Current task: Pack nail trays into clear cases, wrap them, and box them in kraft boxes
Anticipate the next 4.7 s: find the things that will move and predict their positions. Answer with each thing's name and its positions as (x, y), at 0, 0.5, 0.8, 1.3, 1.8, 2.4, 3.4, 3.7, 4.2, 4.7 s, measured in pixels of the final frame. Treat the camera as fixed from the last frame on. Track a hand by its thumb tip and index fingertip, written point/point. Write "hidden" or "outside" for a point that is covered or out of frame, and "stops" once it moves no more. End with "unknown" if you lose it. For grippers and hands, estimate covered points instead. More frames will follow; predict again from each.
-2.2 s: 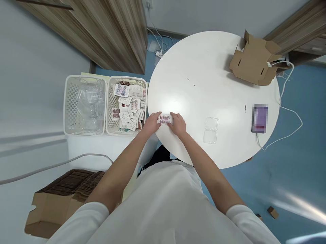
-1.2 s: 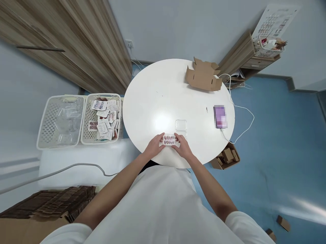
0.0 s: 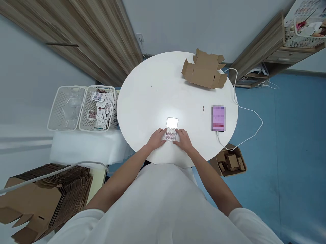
nail tray with pink press-on nails: (171, 135) (170, 136) (170, 139) (158, 147) (153, 152) (152, 151) (162, 152) (165, 150) (150, 146) (126, 132)
clear plastic hinged case: (171, 129) (170, 132) (170, 134) (159, 141) (154, 149) (153, 150) (162, 151) (165, 149) (150, 146) (126, 131)
left hand: (166, 141)/(167, 129) (165, 140)/(165, 135) (164, 142)/(164, 136) (151, 150)/(153, 142) (144, 152)/(148, 145) (145, 155)/(148, 145) (155, 157)/(154, 160) (160, 153)/(158, 157) (144, 152)/(143, 143) (122, 137)/(122, 130)
right hand: (174, 142)/(175, 130) (176, 142)/(176, 133) (176, 144)/(176, 135) (167, 138)/(167, 135) (160, 149)/(161, 145) (159, 157)/(163, 148) (167, 160)/(173, 149) (169, 164)/(172, 147) (154, 155)/(154, 144) (129, 140)/(133, 126)

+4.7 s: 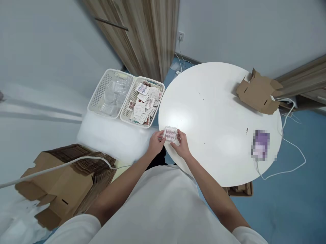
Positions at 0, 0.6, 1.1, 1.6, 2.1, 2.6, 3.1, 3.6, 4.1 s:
nail tray with pink press-on nails: (171, 134) (169, 119) stops
clear plastic hinged case: (171, 134) (169, 119) stops
left hand: (166, 138)/(165, 131) (166, 127)/(165, 117) (166, 129)/(165, 117) (167, 128)/(162, 116) (170, 155)/(167, 146) (150, 172)/(147, 163) (92, 195)/(90, 187) (84, 197)/(85, 188) (105, 183)/(106, 171)
right hand: (172, 143)/(179, 129) (169, 129)/(178, 118) (169, 128)/(177, 117) (171, 128)/(179, 116) (185, 152)/(185, 143) (171, 163)/(169, 158) (127, 180)/(128, 173) (90, 186)/(86, 174) (117, 157)/(118, 147)

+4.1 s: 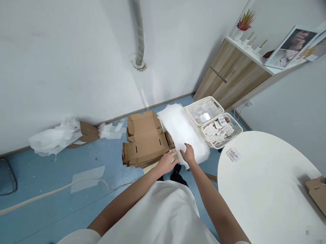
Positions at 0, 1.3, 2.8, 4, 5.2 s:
white foam wrapping sheet: (182, 132) (182, 132) (231, 179) (268, 209) (262, 204)
left hand: (178, 161)/(179, 153) (186, 157)/(182, 152) (215, 175)/(211, 167) (244, 212)/(248, 204) (241, 205)/(244, 196)
right hand: (182, 149)/(184, 143) (188, 136)/(186, 136) (250, 192)/(255, 185) (255, 226)/(261, 217) (292, 228)/(302, 229)

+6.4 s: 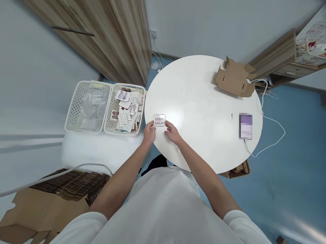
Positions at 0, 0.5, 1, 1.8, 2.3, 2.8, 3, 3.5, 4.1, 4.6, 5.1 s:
nail tray with pink press-on nails: (159, 121) (192, 139) (185, 140) (185, 140) (185, 140) (189, 136) (190, 137) hidden hidden hidden hidden
clear plastic hinged case: (159, 120) (192, 139) (185, 139) (185, 139) (185, 139) (189, 137) (189, 137) hidden hidden hidden hidden
white foam wrapping sheet: (197, 138) (197, 138) (197, 138) (198, 130) (195, 138) (194, 139) (194, 140) (193, 144) (196, 147) (194, 145) (191, 144)
left hand: (154, 128)/(154, 121) (186, 147)/(191, 139) (192, 151)/(192, 142) (187, 154)/(190, 151) (183, 157)/(184, 154) (186, 155)/(192, 150) (187, 160)/(193, 155) (188, 159)/(192, 156) (194, 159)/(194, 156) (190, 152)/(191, 146) (182, 149)/(186, 141)
right hand: (166, 132)/(165, 121) (202, 151)/(199, 144) (203, 154)/(202, 147) (205, 156)/(203, 156) (207, 160)/(205, 162) (203, 153)/(202, 153) (206, 155)/(204, 150) (196, 161)/(196, 155) (200, 160)/(200, 157) (200, 152)/(198, 148) (198, 146)/(198, 141)

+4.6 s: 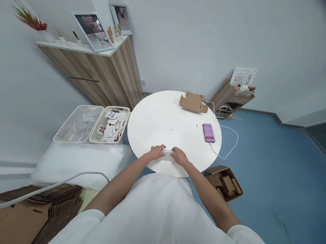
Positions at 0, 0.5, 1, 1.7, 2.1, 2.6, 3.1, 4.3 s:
white foam wrapping sheet: (168, 149) (166, 149) (165, 156) (166, 152) (168, 152) (164, 151) (163, 150) (168, 151)
left hand: (164, 154)/(166, 150) (158, 154)/(162, 147) (163, 166)/(166, 158) (156, 148)/(156, 143) (163, 159)/(168, 155) (167, 163)/(168, 155) (166, 159)/(167, 160) (165, 157)/(167, 155)
right hand: (173, 155)/(172, 151) (172, 150)/(172, 147) (168, 167)/(168, 160) (176, 156)/(176, 150) (174, 160)/(182, 157) (173, 152)/(174, 152) (174, 154)/(174, 149) (169, 158)/(169, 155)

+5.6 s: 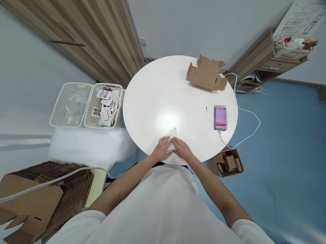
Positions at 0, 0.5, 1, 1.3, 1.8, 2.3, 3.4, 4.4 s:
white foam wrapping sheet: (171, 140) (172, 149) (171, 138) (171, 138) (169, 137) (141, 116) (132, 109) (132, 109)
left hand: (172, 152)/(173, 141) (170, 152)/(173, 146) (170, 140)/(164, 135) (169, 139)/(165, 135) (166, 142)/(163, 136) (138, 123)/(137, 119) (132, 122)/(126, 115) (129, 165)/(128, 159)
right hand: (173, 151)/(170, 141) (173, 153)/(172, 147) (175, 137)/(175, 132) (178, 138)/(179, 132) (174, 141)/(176, 138) (146, 120)/(148, 119) (143, 124)/(148, 119) (142, 162)/(141, 158)

